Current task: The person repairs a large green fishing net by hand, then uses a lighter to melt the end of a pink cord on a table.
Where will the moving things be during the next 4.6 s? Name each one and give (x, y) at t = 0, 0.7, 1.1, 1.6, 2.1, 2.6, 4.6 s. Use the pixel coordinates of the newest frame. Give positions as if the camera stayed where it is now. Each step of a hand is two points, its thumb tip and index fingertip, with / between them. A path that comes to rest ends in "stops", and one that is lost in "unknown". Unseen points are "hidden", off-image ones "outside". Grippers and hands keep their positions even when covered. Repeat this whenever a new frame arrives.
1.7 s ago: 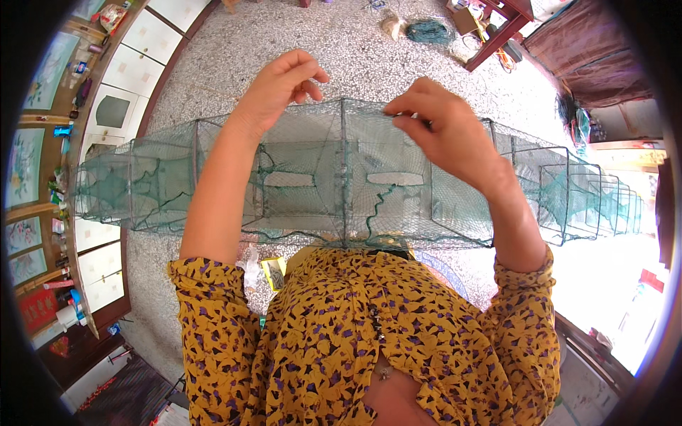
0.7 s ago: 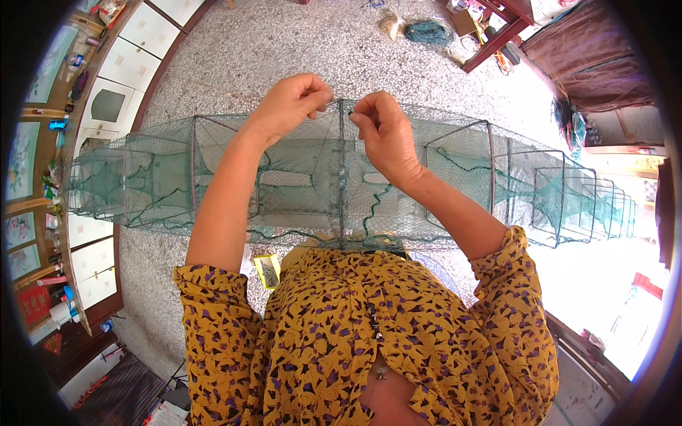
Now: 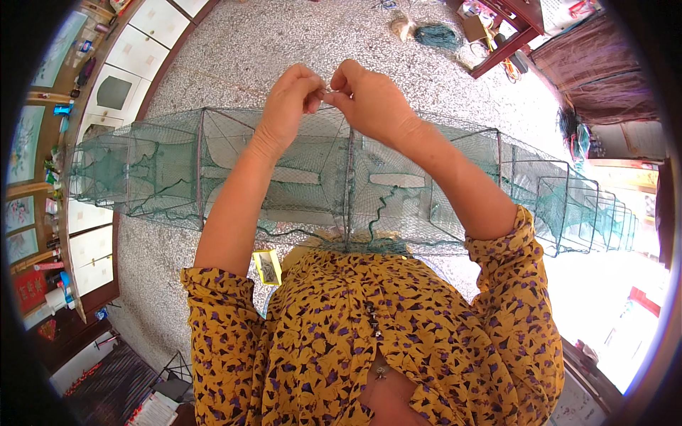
dark green netting needle: hidden (423, 9) (407, 14) (387, 22) hidden hidden hidden
left hand: (315, 78)/(319, 87) (339, 82)/(342, 87) (325, 73)/(329, 79) (339, 89)/(342, 92) (342, 80)/(346, 90) (328, 75)/(333, 83) (353, 100)/(361, 93)
right hand: (333, 96)/(343, 91) outside (351, 93)/(352, 89) outside unknown

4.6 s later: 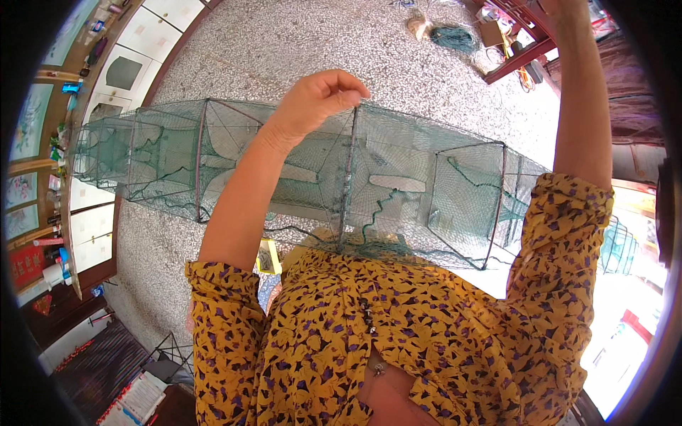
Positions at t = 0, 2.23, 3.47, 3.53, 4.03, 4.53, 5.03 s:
long green fishing net trap: (348, 179) (358, 173) (384, 186) (387, 189) (392, 195) (388, 199) (381, 202)
dark green netting needle: hidden (575, 126) hidden hidden (425, 91) hidden hidden
left hand: (354, 99)/(363, 92) (366, 103)/(366, 100) (398, 104)/(397, 113) (403, 105)/(402, 114) (413, 101)/(416, 106) (413, 122)/(413, 128) (406, 105)/(406, 110)

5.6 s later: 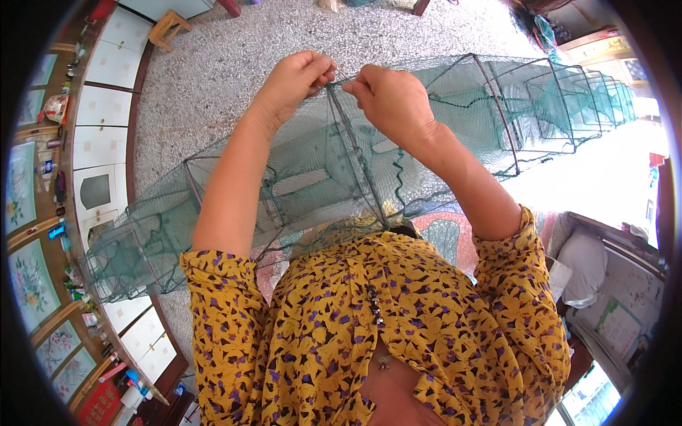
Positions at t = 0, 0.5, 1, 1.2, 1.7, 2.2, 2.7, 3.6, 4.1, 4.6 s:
dark green netting needle: hidden (326, 48) (486, 15) hidden hidden hidden hidden hidden hidden hidden
left hand: (328, 58)/(334, 65) (312, 49)/(321, 50) (342, 61)/(344, 68) (342, 59)/(345, 65) (341, 59)/(342, 62) (329, 46)/(337, 53) (335, 53)/(341, 53) (338, 47)/(344, 56) stops
right hand: (350, 85)/(365, 89) (320, 14)/(320, 17) outside (380, 94)/(384, 92) (365, 92)/(374, 94) (344, 70)/(351, 67) outside (392, 89)/(387, 82) (385, 92)/(386, 85) (361, 71)/(363, 67)

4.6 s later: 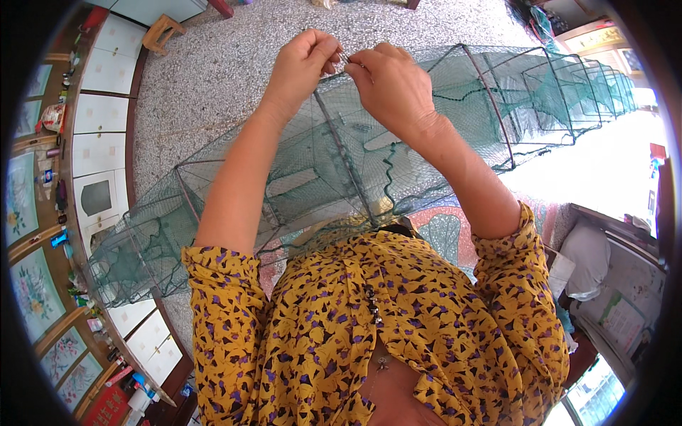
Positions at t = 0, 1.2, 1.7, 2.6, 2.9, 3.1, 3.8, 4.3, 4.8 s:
long green fishing net trap: (342, 155) (335, 153) (335, 153) (336, 155) (336, 154) (336, 155) (330, 163) (326, 161) (320, 157)
dark green netting needle: hidden (445, 43) (410, 48) (358, 60) (438, 8) (448, 30) (464, 77) hidden hidden
left hand: (339, 43)/(342, 49) (352, 41)/(354, 47) (342, 37)/(345, 43) (330, 33)/(337, 38) (332, 34)/(339, 35) (356, 52)/(360, 49) (346, 42)/(348, 51) (367, 68)/(357, 52) (351, 64)/(357, 61)
right hand: (357, 67)/(359, 63) (409, 34)/(404, 28) (388, 81)/(386, 75) (345, 38)/(351, 37) unknown

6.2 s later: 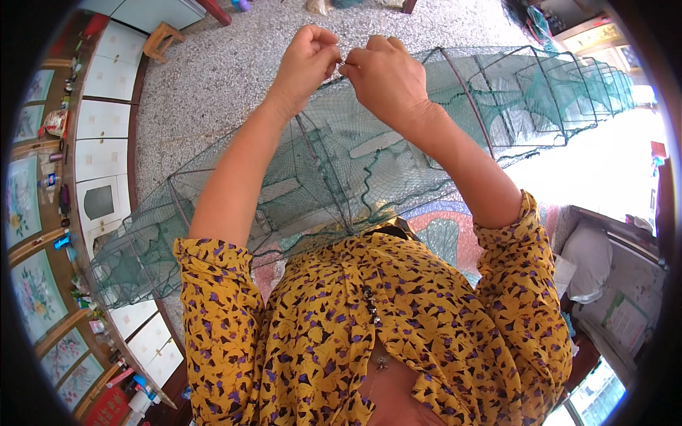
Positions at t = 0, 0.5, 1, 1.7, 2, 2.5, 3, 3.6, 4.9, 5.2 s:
dark green netting needle: hidden (343, 21) (564, 10) (453, 19) (410, 32) (363, 53) (566, 6) hidden hidden hidden
left hand: (337, 48)/(337, 41) (351, 67)/(356, 72) (348, 41)/(352, 55) (337, 36)/(346, 44) (352, 50)/(355, 58) (335, 31)/(344, 37) (364, 52)/(366, 60) (352, 34)/(357, 42) (348, 30)/(352, 35) (337, 32)/(342, 37)
right hand: (349, 70)/(356, 66) outside outside (385, 85)/(393, 85) (367, 75)/(383, 80) (358, 34)/(356, 32) unknown

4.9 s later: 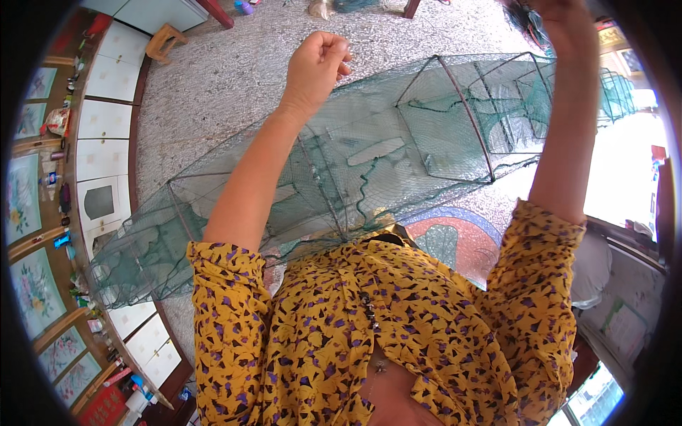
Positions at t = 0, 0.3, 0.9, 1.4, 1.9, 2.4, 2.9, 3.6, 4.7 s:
long green fishing net trap: (322, 168) (317, 171) (292, 174) stops
left hand: (346, 44)/(350, 48) (336, 46)/(340, 50) (265, 89)/(275, 90) (228, 215)/(232, 206) (217, 306)/(219, 300) (247, 376)/(249, 368) (171, 315)/(173, 310) (102, 298)/(108, 291) outside

